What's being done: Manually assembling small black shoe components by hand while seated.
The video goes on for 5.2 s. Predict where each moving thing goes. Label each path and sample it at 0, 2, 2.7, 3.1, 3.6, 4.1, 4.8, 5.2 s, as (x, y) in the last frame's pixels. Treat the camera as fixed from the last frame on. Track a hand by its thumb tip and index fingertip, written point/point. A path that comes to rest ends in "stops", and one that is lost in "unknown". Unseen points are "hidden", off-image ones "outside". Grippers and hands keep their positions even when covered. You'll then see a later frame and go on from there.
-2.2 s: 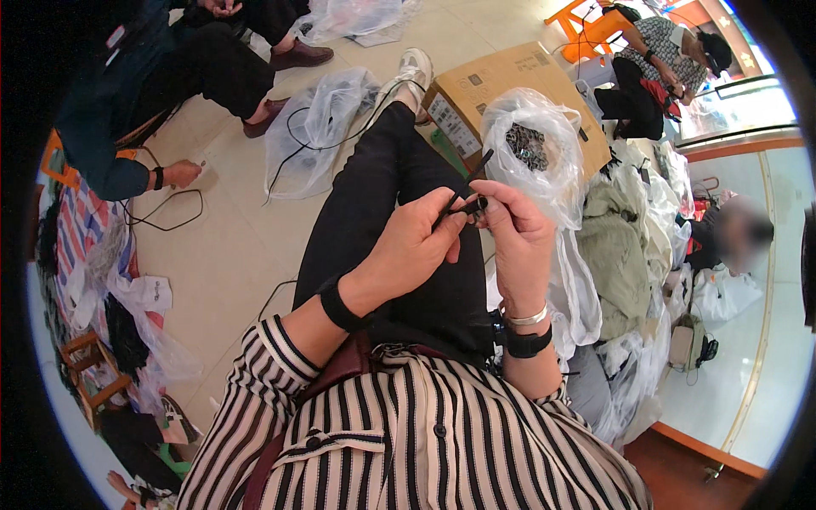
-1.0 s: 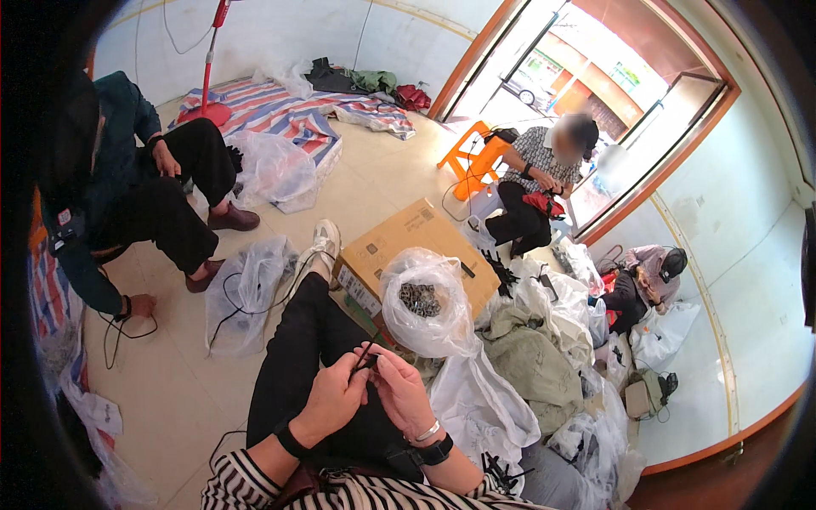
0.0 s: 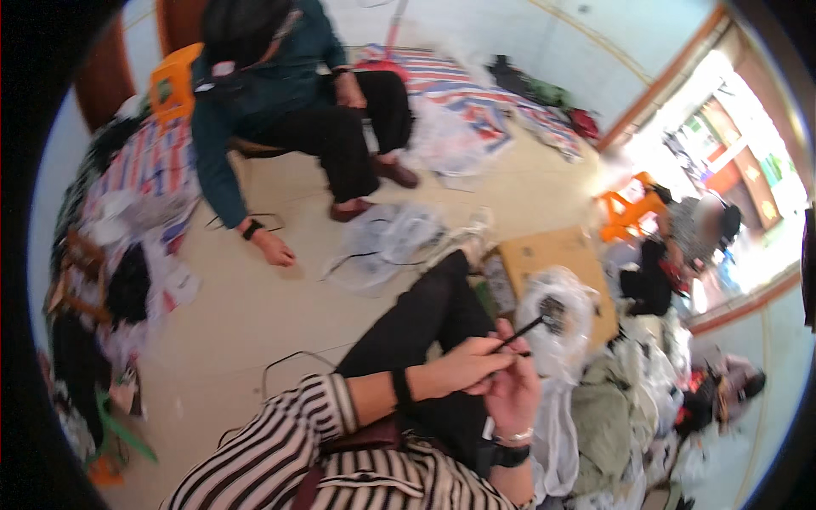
thin black strap: (513, 338) (518, 327) (514, 309) (509, 309) (514, 308) (476, 303) stops
black shoe strap piece: (518, 353) hidden (504, 326) (502, 331) (507, 330) (491, 335) stops
left hand: (513, 356)/(518, 361) (518, 334)/(506, 330) (504, 332)/(500, 326) (506, 342)/(505, 334) (506, 336)/(507, 332) (487, 333)/(499, 329) (495, 338)/(499, 333) (492, 333)/(491, 334)
right hand: (521, 356)/(511, 339) (525, 340)/(521, 345) (517, 328)/(513, 328) (519, 336)/(518, 332) (524, 337)/(520, 331) (518, 333)/(507, 331) (518, 337)/(508, 335) (513, 339)/(505, 339)

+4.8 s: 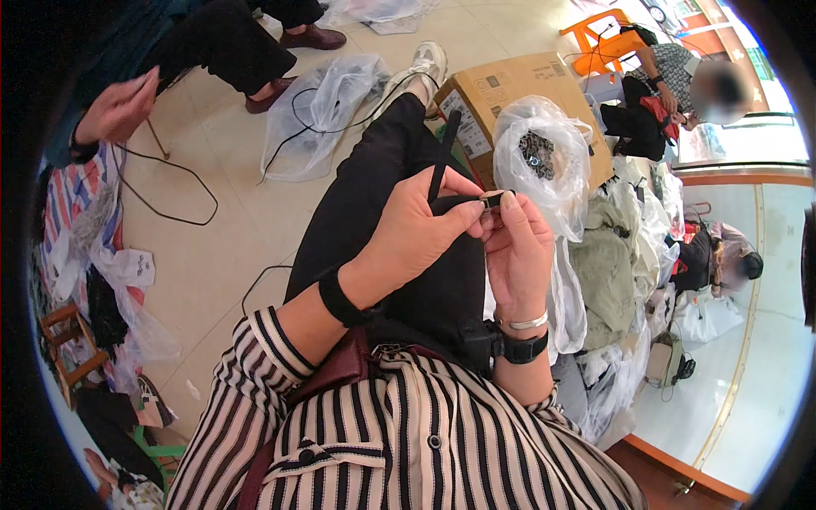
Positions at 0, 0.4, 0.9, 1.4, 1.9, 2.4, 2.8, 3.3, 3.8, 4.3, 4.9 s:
thin black strap: (444, 158) (443, 156) (442, 155) (449, 177) (461, 179) (475, 183) (327, 128) (274, 152) (197, 253) (248, 223) (293, 166)
black shoe strap piece: (474, 203) (475, 201) (480, 199) (483, 208) (466, 203) (457, 211) (451, 211) (323, 308) (336, 312) (336, 311) (384, 244)
left hand: (480, 203)/(484, 195) (474, 196)/(473, 198) (472, 192)/(479, 190) (474, 201)/(478, 202) (490, 212)/(484, 212) (465, 234)/(459, 219) (371, 134)/(381, 144) (280, 126)/(311, 118) (197, 239)/(200, 233) (257, 226)/(264, 220) (324, 183)/(337, 181)
right hand: (512, 198)/(498, 196) (504, 200)/(494, 202) (493, 199)/(494, 188) (483, 219)/(483, 191) (491, 213)/(485, 221) (479, 223)/(474, 229) (468, 221)/(465, 225) (361, 297)/(354, 295) (360, 313)/(358, 308) (365, 311)/(358, 306) (402, 255)/(397, 260)

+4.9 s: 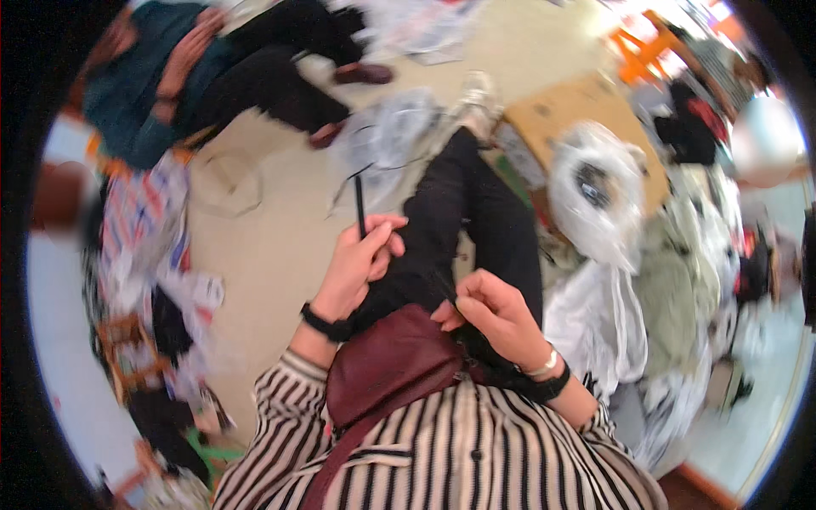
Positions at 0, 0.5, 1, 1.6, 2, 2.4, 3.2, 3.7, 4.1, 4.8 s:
thin black strap: (361, 214) (523, 242) (516, 237) (543, 242) (535, 237) (525, 230) (510, 222) (526, 236) (542, 247) (527, 240)
black shoe strap piece: (447, 291) (552, 244) (541, 234) (573, 239) (569, 241) (565, 242) (540, 239) (552, 254) (560, 266) (547, 254)
small metal buckle: hidden hidden hidden hidden hidden (605, 186) (579, 239) (597, 247) (577, 254) (546, 255)
left hand: (392, 230)/(403, 228) (545, 247)/(545, 250) (540, 243)/(539, 246) (557, 251)/(555, 253) (549, 225)/(546, 229) (549, 254)/(553, 262) (542, 255)/(538, 214) (547, 273)/(548, 259) (547, 278)/(549, 274) (542, 270)/(542, 268)
right hand: (464, 302)/(460, 305) (550, 265)/(551, 257) (581, 193)/(575, 183) (584, 192)/(588, 191) (598, 184)/(594, 191) (611, 190)/(608, 181) (589, 244)/(584, 222) (609, 253)/(600, 231) (593, 249)/(587, 232) (560, 260)/(556, 249)

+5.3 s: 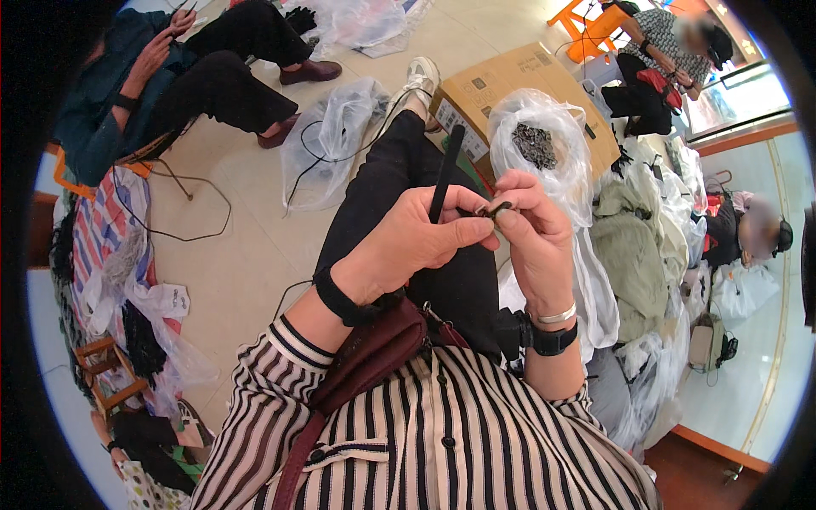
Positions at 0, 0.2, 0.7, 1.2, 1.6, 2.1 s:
thin black strap: (445, 175) (448, 177) (455, 179) (477, 184) (473, 182) (463, 170)
black shoe strap piece: (486, 212) (483, 210) (479, 199) (471, 202) (465, 203) (466, 198)
small metal buckle: (485, 212) (481, 208) (486, 197) (479, 201) (472, 203) (473, 197)
left hand: (486, 222)/(491, 215) (487, 225)/(488, 209) (481, 207)/(470, 172) (471, 207)/(476, 185) (455, 201)/(470, 188) (467, 201)/(477, 187)
right hand: (503, 215)/(501, 205) (518, 210)/(512, 199) (500, 198)/(495, 194) (490, 204)/(490, 198) (489, 205)/(483, 198) (504, 199)/(491, 195)

